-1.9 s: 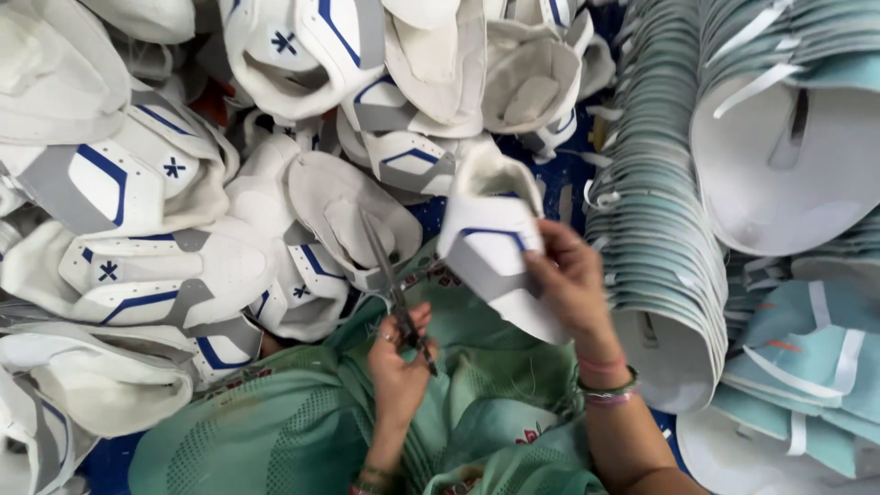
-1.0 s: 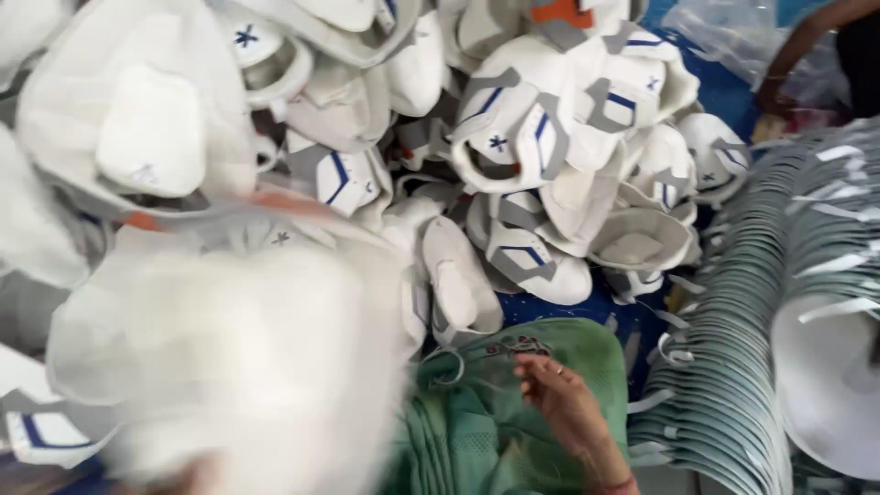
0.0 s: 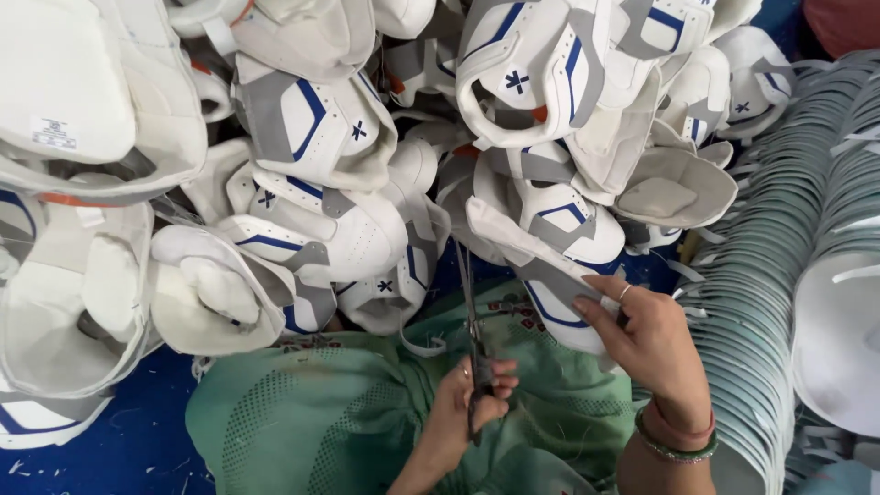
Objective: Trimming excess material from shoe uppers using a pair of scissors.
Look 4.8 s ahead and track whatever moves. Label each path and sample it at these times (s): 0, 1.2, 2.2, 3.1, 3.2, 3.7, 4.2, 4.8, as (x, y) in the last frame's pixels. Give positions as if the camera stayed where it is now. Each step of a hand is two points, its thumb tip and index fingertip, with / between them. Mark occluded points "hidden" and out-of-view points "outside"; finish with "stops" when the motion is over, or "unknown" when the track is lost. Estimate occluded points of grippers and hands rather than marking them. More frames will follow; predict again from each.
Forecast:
metal scissors: (473, 337) (534, 345) (514, 337) (457, 339) (441, 335) (460, 346) (481, 341) (400, 325)
white shoe upper with grey and blue trim: (547, 275) (712, 331) (781, 351) (566, 314) (568, 316) (562, 316) (564, 319) (555, 313)
left hand: (494, 390)/(496, 369) (517, 385)/(533, 397) (530, 379)/(530, 370) (479, 378)/(469, 370) (452, 373)/(441, 347) (412, 347)/(426, 324) (433, 342)/(444, 321) (406, 351)/(405, 323)
right hand: (580, 308)/(586, 281) (800, 342)/(785, 329) outside (577, 375)/(578, 358) (571, 376)/(570, 358) (566, 344)/(565, 338) (606, 335)/(603, 337) (707, 333)/(781, 341)

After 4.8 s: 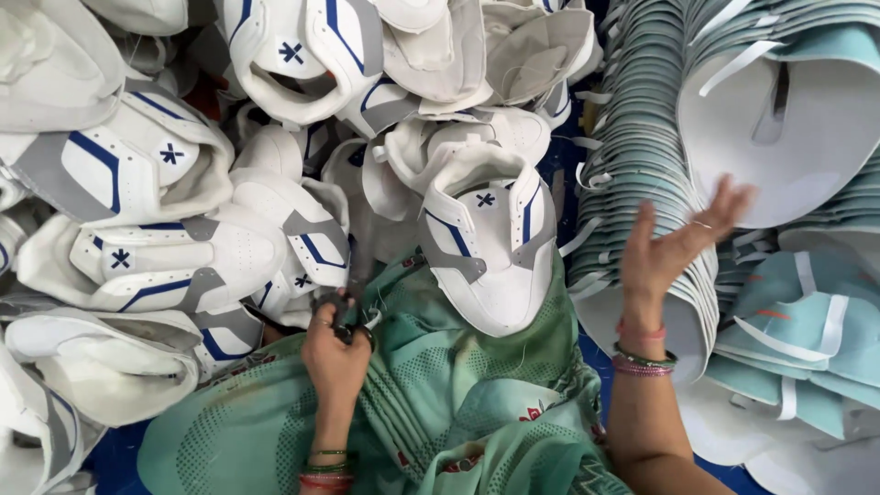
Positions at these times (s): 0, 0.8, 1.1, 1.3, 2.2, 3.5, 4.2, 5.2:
metal scissors: (344, 305) (409, 257) (424, 232) (425, 224) (410, 293) (397, 304) (340, 228) (325, 330)
white shoe upper with grey and blue trim: (488, 237) (503, 224) (503, 225) (506, 219) (509, 235) (512, 240) (500, 208) (525, 167)
left hand: (359, 326)/(348, 301) (451, 274)/(435, 269) (449, 265)/(435, 259) (450, 268)/(438, 259) (368, 324)/(368, 298) (385, 338)/(373, 310) (424, 256)/(406, 247) (279, 386)/(266, 367)
right hand: (638, 201)/(707, 184) (606, 225)/(590, 206) (502, 261)/(498, 238) (486, 256)/(480, 248) (499, 243)/(498, 246) (512, 236)/(512, 238) (635, 235)/(587, 206) (618, 194)/(502, 172)

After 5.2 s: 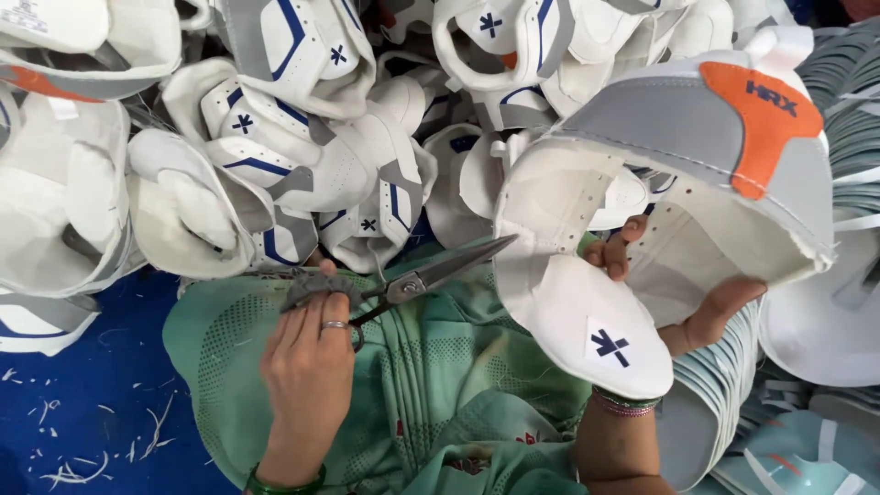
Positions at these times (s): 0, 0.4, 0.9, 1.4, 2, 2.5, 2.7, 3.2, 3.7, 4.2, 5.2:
metal scissors: (401, 289) (396, 295) (396, 290) (403, 291) (402, 295) (390, 279) (387, 298) (366, 268) (377, 282) (411, 306) (275, 374)
white shoe upper with grey and blue trim: (660, 220) (664, 209) (661, 207) (653, 213) (664, 214) (643, 204) (655, 199) (584, 190) (596, 201) (598, 207) (424, 295)
left hand: (339, 322)/(339, 299) (335, 332)/(330, 299) (338, 330)/(329, 297) (337, 323)/(334, 297) (338, 330)/(333, 300) (321, 308)/(321, 280) (319, 327)/(316, 302) (382, 327)/(354, 293) (383, 341)/(366, 299) (371, 349)/(363, 313) (308, 362)/(281, 365)
right hand: (756, 277)/(647, 215) (746, 268)/(647, 200) (769, 282)/(667, 196) (773, 304)/(665, 224) (767, 292)/(664, 221) (771, 282)/(671, 208) (778, 286)/(677, 213) (648, 214)/(622, 187) (628, 230)/(619, 198) (628, 233)/(619, 200) (566, 279)/(538, 264)

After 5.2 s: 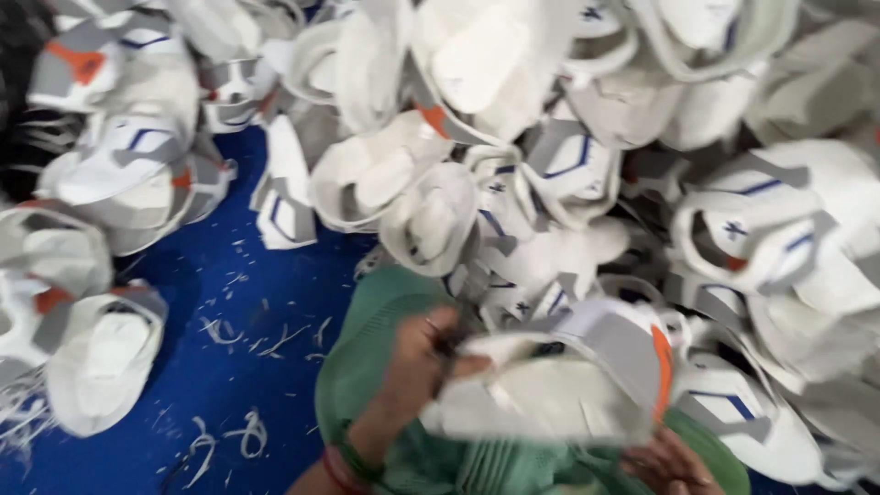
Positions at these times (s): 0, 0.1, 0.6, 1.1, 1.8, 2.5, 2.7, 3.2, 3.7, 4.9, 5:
metal scissors: (451, 351) (338, 302) (470, 190) (586, 248) (718, 417) (601, 341) (620, 346) (631, 331) (609, 317) outside outside
white shoe upper with grey and blue trim: (557, 378) (468, 251) hidden hidden hidden hidden hidden hidden hidden hidden hidden
white shoe upper with grey and blue trim: hidden hidden hidden (589, 163) (857, 309) (859, 347) (818, 361) (812, 390) outside (726, 457) (726, 457)
left hand: (479, 359)/(457, 348) (368, 306)/(366, 293) (467, 212)/(447, 173) (605, 292)/(582, 282) outside/(715, 448) (591, 392)/(603, 373) (603, 393)/(623, 365) (606, 373)/(620, 360) (605, 367)/(623, 348) outside outside
right hand: (685, 466)/(659, 431) (677, 460)/(674, 422) (647, 432)/(650, 398) (595, 445)/(618, 400) (812, 374)/(794, 351) (794, 431)/(782, 393) (756, 439)/(751, 404) (751, 468)/(714, 419) outside (715, 485)/(718, 475) (718, 487)/(721, 478)

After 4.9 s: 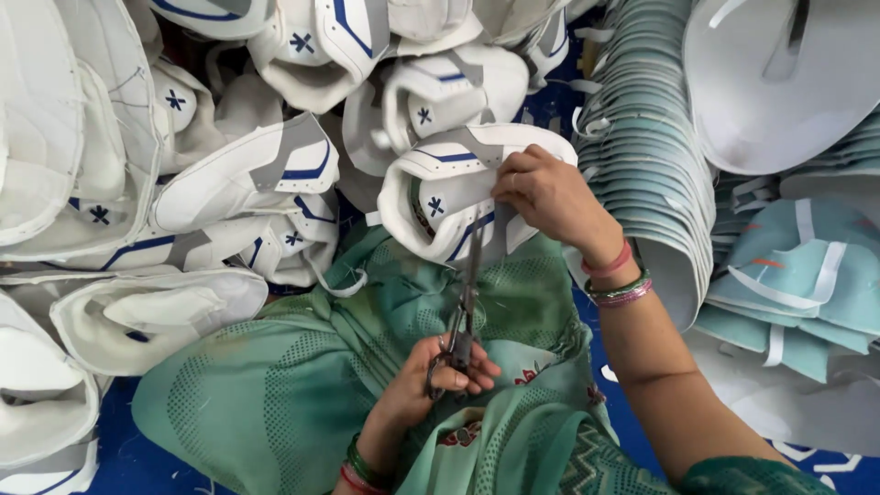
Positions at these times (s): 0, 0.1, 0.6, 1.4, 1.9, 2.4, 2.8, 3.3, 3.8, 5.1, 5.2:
metal scissors: (466, 302) (476, 304) (489, 286) (477, 281) (432, 300) (383, 279) (417, 213) (406, 242) (404, 227) (398, 245) (395, 217)
white shoe upper with grey and blue trim: (470, 193) (469, 194) (473, 198) (453, 207) (464, 212) (528, 184) (515, 194) (512, 181) (503, 178) (506, 189) (504, 190)
left hand: (460, 380)/(479, 356) (461, 382)/(484, 362) (472, 356)/(491, 348) (455, 358)/(481, 348) (452, 382)/(465, 350) (456, 320)/(412, 262) (451, 239)/(436, 234) (363, 271)/(354, 244) (356, 248)/(355, 228) (367, 282)/(359, 257) (392, 258)/(363, 229)
right hand: (503, 201)/(497, 193) (505, 201)/(498, 193) (525, 185)/(524, 183) (502, 188)/(506, 186) (560, 177)/(567, 158) (578, 183)/(568, 170) (585, 199)/(575, 189) (496, 218)/(497, 200) (506, 197)/(506, 196) (500, 214)/(505, 209) (499, 235)/(500, 231)

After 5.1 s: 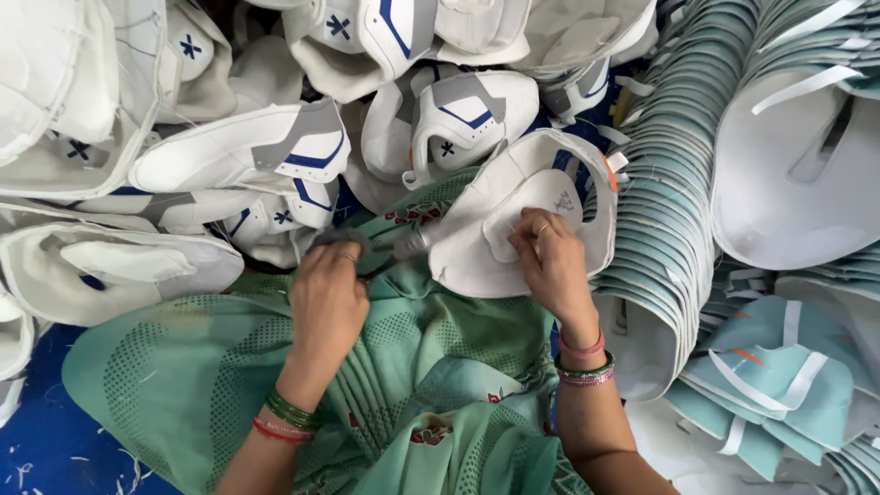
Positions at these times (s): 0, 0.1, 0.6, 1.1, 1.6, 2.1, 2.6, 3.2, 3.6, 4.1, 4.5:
metal scissors: (406, 247) (409, 218) (313, 161) (23, 281) (339, 286) (408, 300) (402, 289) (393, 294) (390, 280) (382, 276) (398, 268)
white shoe upper with grey and blue trim: (525, 216) (524, 216) (499, 184) (327, 190) (434, 108) (421, 138) (421, 128) (426, 134) (435, 158) (452, 145) (453, 155)
left hand: (367, 277)/(365, 251) (397, 259)/(375, 224) (411, 220)/(389, 209) (190, 293)/(171, 284) (353, 343)/(333, 304) (387, 381)/(393, 337) (383, 380)/(386, 330) (380, 388)/(383, 338) (388, 367)/(400, 328) (395, 359)/(399, 325) (406, 346)/(409, 317)
right hand: (514, 239)/(520, 235) (508, 259)/(510, 256) (586, 279)/(591, 261) (466, 170)/(421, 146) (508, 120)/(503, 77) (497, 136)/(480, 97) (490, 132)/(481, 85) (480, 154)/(484, 96) (471, 174)/(469, 128) (483, 171)/(490, 125) (478, 181)/(487, 134)

